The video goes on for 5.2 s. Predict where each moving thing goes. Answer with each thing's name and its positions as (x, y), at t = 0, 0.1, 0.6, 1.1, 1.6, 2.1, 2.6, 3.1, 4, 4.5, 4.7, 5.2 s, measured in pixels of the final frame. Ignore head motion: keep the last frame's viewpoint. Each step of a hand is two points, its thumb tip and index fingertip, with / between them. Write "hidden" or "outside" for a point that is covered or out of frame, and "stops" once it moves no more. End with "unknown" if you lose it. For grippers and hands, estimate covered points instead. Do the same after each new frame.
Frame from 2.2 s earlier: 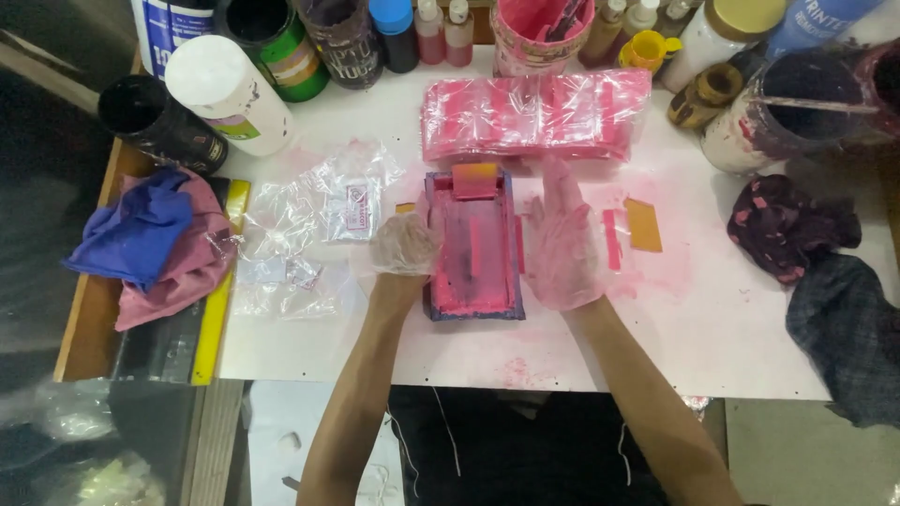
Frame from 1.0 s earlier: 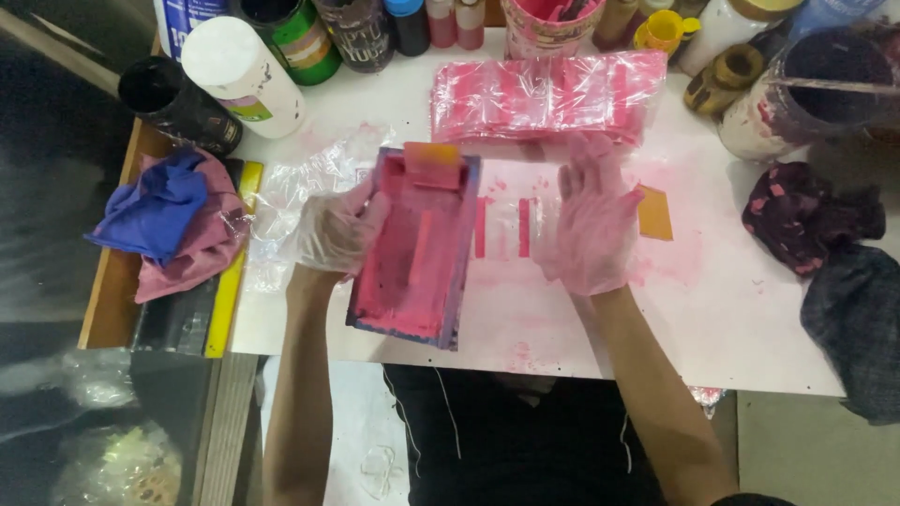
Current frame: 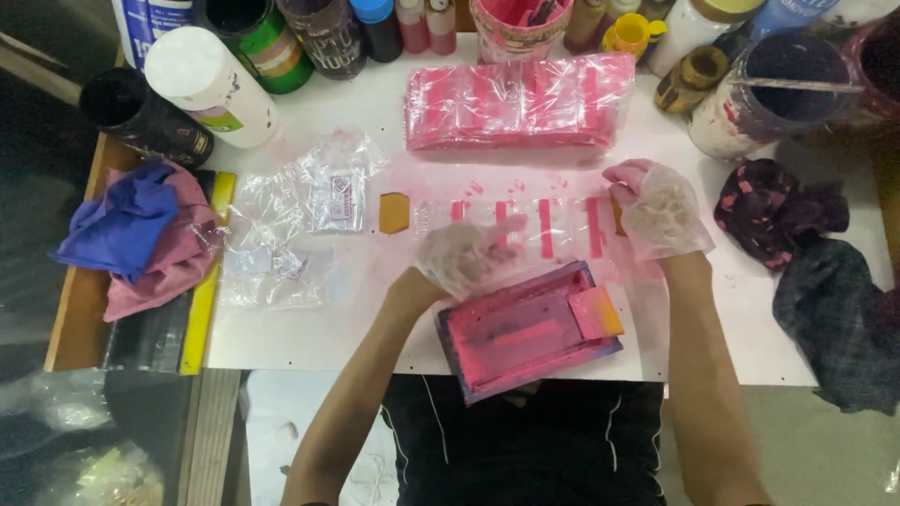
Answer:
plastic strip with pink stripes: (525, 228) (524, 227) (522, 229) (518, 188) (519, 91) (521, 89) (502, 108) stops
left hand: (514, 231)/(493, 225) (484, 190)/(442, 174) (432, 200)/(422, 200) (405, 176)/(413, 139) (394, 74)/(401, 33) (424, 69)/(419, 43) (414, 98)/(421, 120) (452, 157)/(448, 178) (457, 166)/(454, 179) (462, 163)/(461, 175) (458, 162)/(459, 173) (453, 169)/(451, 180)
right hand: (617, 181)/(611, 172) (614, 195)/(608, 180) (603, 204)/(600, 201) (617, 166)/(622, 154) (624, 61)/(627, 53) (645, 43)/(641, 39) (699, 158)/(691, 175) (615, 144)/(604, 152) (685, 143)/(671, 157) (659, 134)/(644, 152) (616, 119)/(603, 140) (576, 135)/(564, 158)

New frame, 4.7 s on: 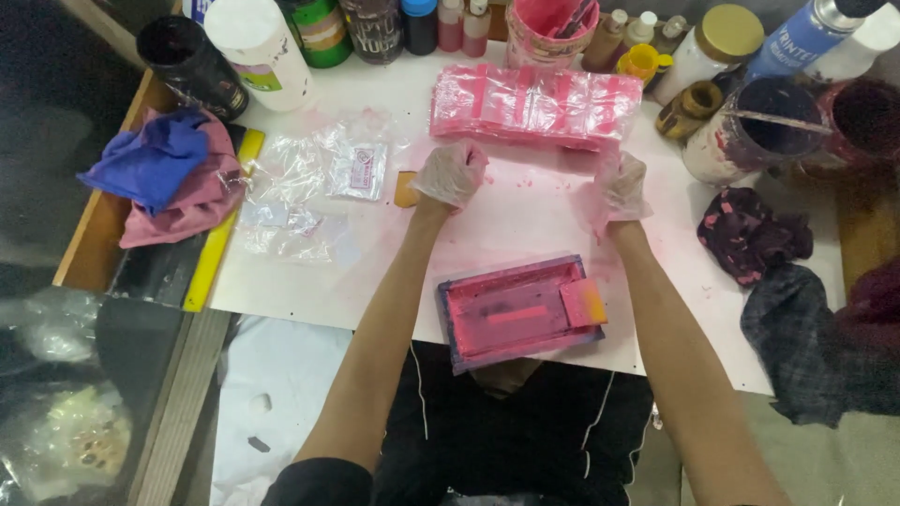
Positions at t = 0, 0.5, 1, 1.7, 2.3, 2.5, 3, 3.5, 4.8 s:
clear plastic strip: hidden hidden hidden (326, 165) (333, 135) (358, 138) (418, 119) (507, 140) (523, 199)
left hand: (485, 158)/(483, 169) (480, 163)/(476, 173) (394, 147)/(411, 152) (327, 178)/(363, 195) (333, 168)/(318, 142) (363, 183)/(344, 152) (381, 131)/(351, 92) (460, 168)/(447, 131) (462, 182)/(475, 180)
right hand: (636, 135)/(621, 152) (598, 145)/(584, 165) (414, 122)/(408, 126) (372, 165)/(385, 157) (365, 101)/(355, 112) (411, 131)/(398, 112) (429, 80)/(422, 87) (543, 111)/(541, 109) (590, 181)/(590, 180)

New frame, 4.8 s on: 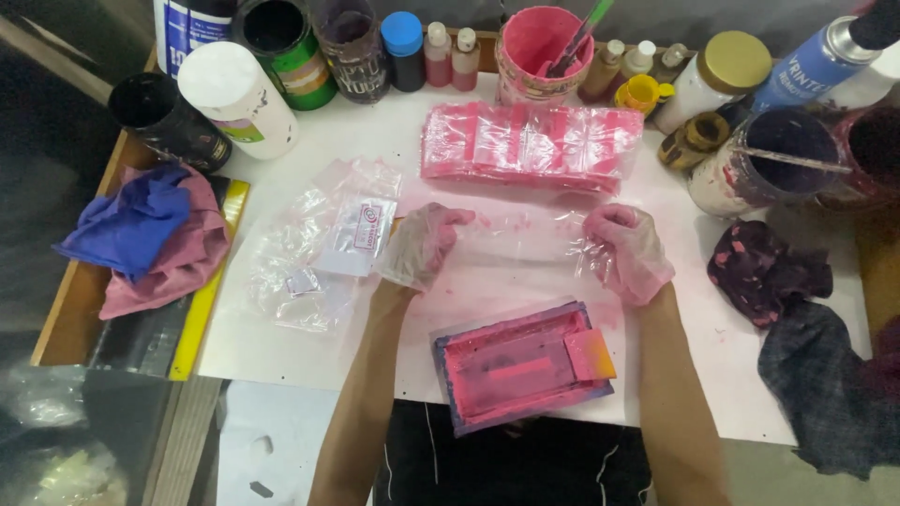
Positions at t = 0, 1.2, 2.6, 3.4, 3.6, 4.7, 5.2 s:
clear plastic strip: (517, 239) (520, 259) (527, 255) (519, 262) (518, 263) (511, 259) (516, 256)
left hand: (454, 223)/(467, 218) (445, 223)/(438, 197) (432, 215)/(423, 188) (435, 227)/(431, 202) (435, 226)/(431, 202) (426, 222)/(422, 206) (427, 186)/(425, 204)
right hand: (587, 220)/(586, 218) (593, 250)/(594, 245) (624, 235)/(624, 229) (610, 238)/(614, 238) (614, 232)/(618, 233) (597, 236)/(606, 227) (612, 228)/(615, 215)

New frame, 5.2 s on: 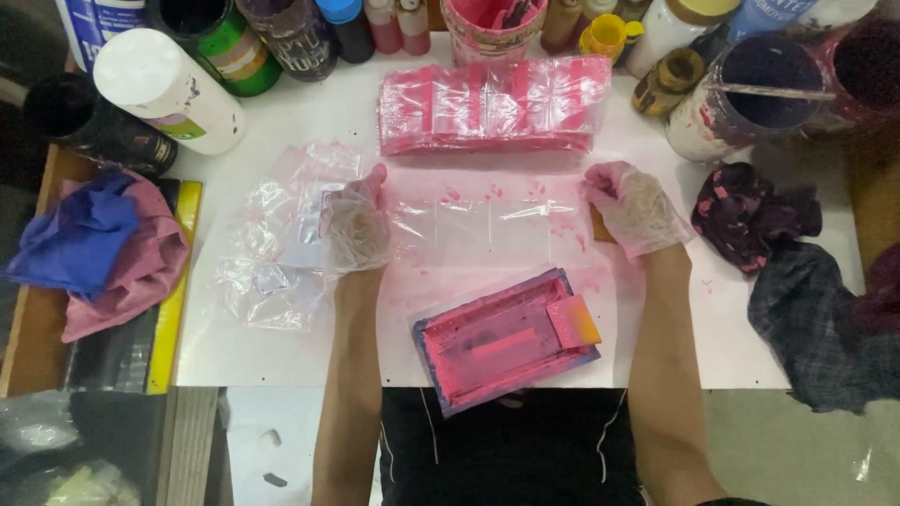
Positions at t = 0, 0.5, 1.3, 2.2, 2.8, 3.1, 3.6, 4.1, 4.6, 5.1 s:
pink-inked screen printing frame: (505, 342) (505, 342) (505, 342) (507, 347) (499, 307) (513, 230) (509, 151) (483, 143) (489, 149) (517, 157)
small orange squeegee: (572, 322) (572, 322) (572, 322) (572, 322) (573, 327) (593, 289) (543, 231) (518, 223) (514, 215) (567, 166)
clear plastic strip: (487, 229) (482, 231) (495, 237) (457, 236) stops
left hand: (381, 165)/(385, 185) (402, 194)/(384, 164) (450, 211)/(444, 180) (487, 159)/(502, 185) (412, 152)/(428, 169) (362, 151)/(382, 153) (488, 158)/(468, 145) (451, 138)/(436, 125) (455, 148)/(444, 136) (479, 148)/(461, 127)
right hand: (583, 188)/(586, 174) (574, 200)/(578, 171) (588, 174)/(575, 171) (524, 270)/(511, 268) (537, 288)/(552, 284) (576, 225)/(578, 225) (570, 174)/(578, 167) (707, 226)/(621, 125) (535, 224)/(532, 209) (578, 181)/(576, 166)

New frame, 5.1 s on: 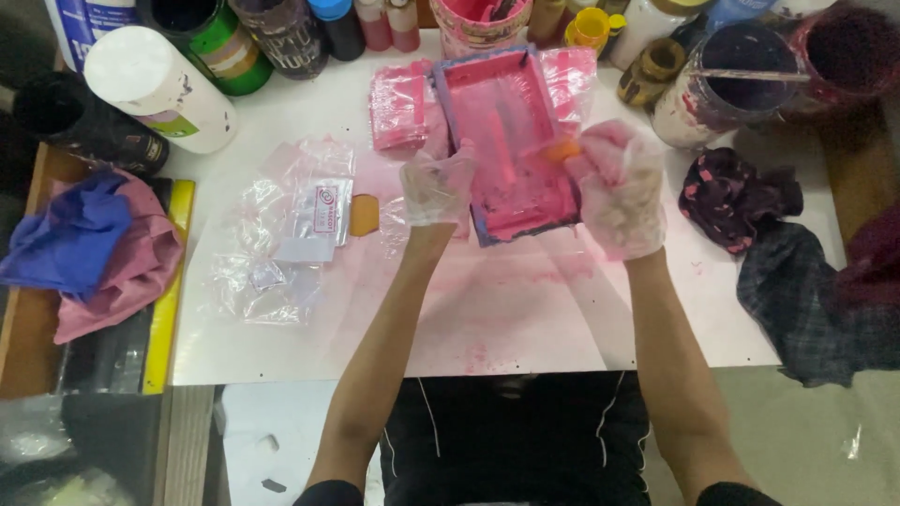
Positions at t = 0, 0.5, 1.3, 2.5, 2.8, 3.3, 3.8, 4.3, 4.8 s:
pink-inked screen printing frame: (505, 145) (582, 208) (560, 218) stops
small orange squeegee: (554, 152) (636, 173) (587, 172) (585, 175) (581, 177) (544, 154) (549, 236) (551, 245) (542, 171)
left hand: (468, 135)/(449, 116) (546, 190)/(527, 151) (533, 209)/(522, 207) (546, 260)/(527, 168) (545, 270)/(524, 173) (547, 265)/(524, 169) (546, 265)/(522, 169) stops
right hand: (565, 165)/(563, 150) (646, 181)/(635, 179) (602, 167)/(598, 162) (599, 176)/(597, 168) (593, 177)/(596, 170) (556, 157)/(555, 146) (567, 232)/(566, 225) (564, 253)/(564, 233) (542, 205)/(538, 188)

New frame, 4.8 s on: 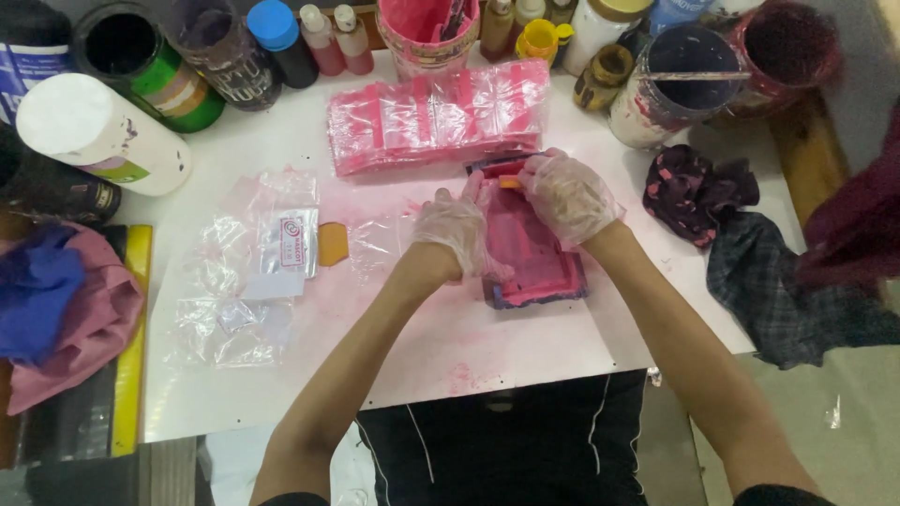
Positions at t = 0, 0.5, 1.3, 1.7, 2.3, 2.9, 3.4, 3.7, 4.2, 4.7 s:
small orange squeegee: (510, 183) (531, 282) (521, 244) (529, 260) (514, 219) (518, 235) (536, 175) (515, 181) (511, 234) (508, 182)
right hand: (514, 216)/(508, 200) (557, 286)/(550, 269) (539, 256)/(533, 243) (552, 276)/(536, 262) (538, 271)/(525, 251) (531, 251)/(526, 232) (535, 185)/(543, 174) (523, 193)/(528, 180) (530, 248)/(527, 235) (537, 257)/(529, 244)

